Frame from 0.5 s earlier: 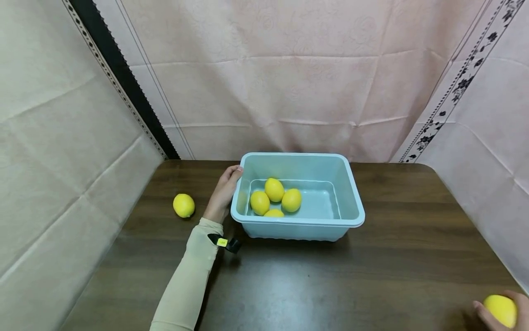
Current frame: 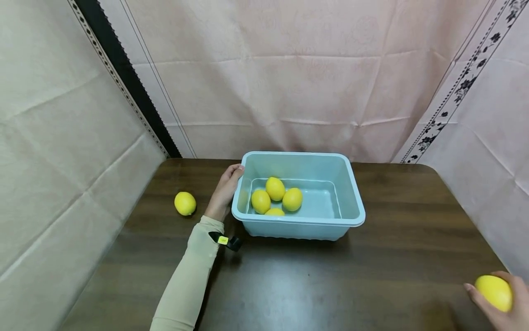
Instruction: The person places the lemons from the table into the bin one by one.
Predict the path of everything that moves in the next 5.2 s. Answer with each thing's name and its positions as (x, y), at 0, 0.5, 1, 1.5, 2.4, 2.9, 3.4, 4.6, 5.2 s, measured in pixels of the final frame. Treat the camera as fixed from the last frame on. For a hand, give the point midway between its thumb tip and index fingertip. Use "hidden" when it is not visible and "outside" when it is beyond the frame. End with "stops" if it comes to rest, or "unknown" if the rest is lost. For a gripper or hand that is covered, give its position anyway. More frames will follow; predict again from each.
yellow lemon: hidden (494, 271) (460, 240) (415, 213) (368, 189) (363, 191) (354, 187) (330, 181) (331, 181)

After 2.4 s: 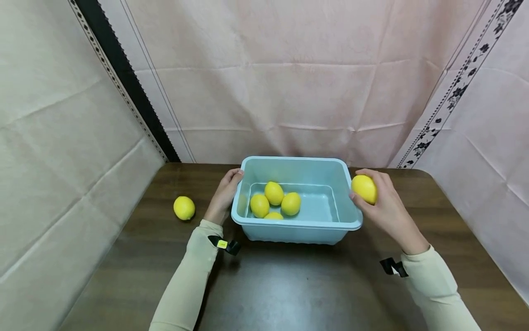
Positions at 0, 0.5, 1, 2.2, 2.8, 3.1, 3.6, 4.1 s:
yellow lemon: (365, 189) (359, 191) (351, 188) (328, 184) (330, 183) (336, 182) (335, 201) (319, 214)
right hand: (353, 185) (348, 187) (336, 182) (318, 176) (317, 178) (319, 176) (319, 177) (339, 168)

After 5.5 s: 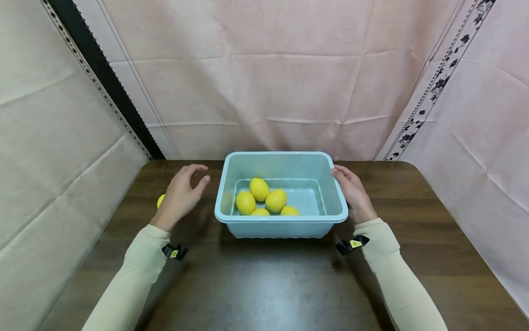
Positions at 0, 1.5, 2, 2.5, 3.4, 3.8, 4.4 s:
yellow lemon: (162, 201) (172, 206) (173, 205) (171, 204) (178, 192) (188, 184) (216, 179)
left hand: (205, 174) (176, 203) (176, 201) (174, 203) (181, 190) (192, 183) (222, 178)

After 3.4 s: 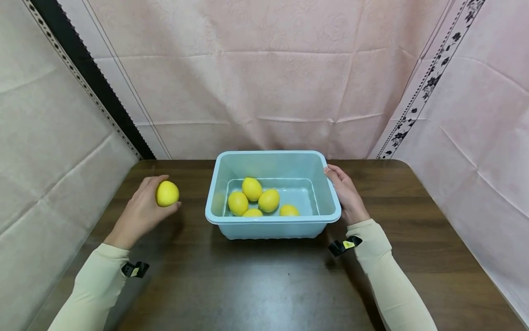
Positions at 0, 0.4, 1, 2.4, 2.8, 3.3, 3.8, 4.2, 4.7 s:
yellow lemon: (167, 193) (177, 185) (205, 180) (254, 160) (255, 156) (273, 149) (287, 156) (291, 164) (292, 204)
left hand: (171, 191) (182, 184) (212, 178) (263, 162) (266, 160) (282, 155) (293, 161) (297, 165) (296, 160)

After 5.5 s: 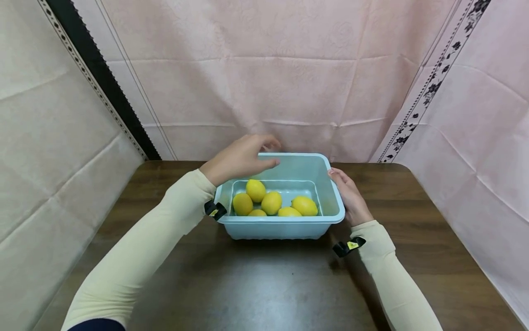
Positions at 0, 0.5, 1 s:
left hand: (278, 157) (243, 162) unknown

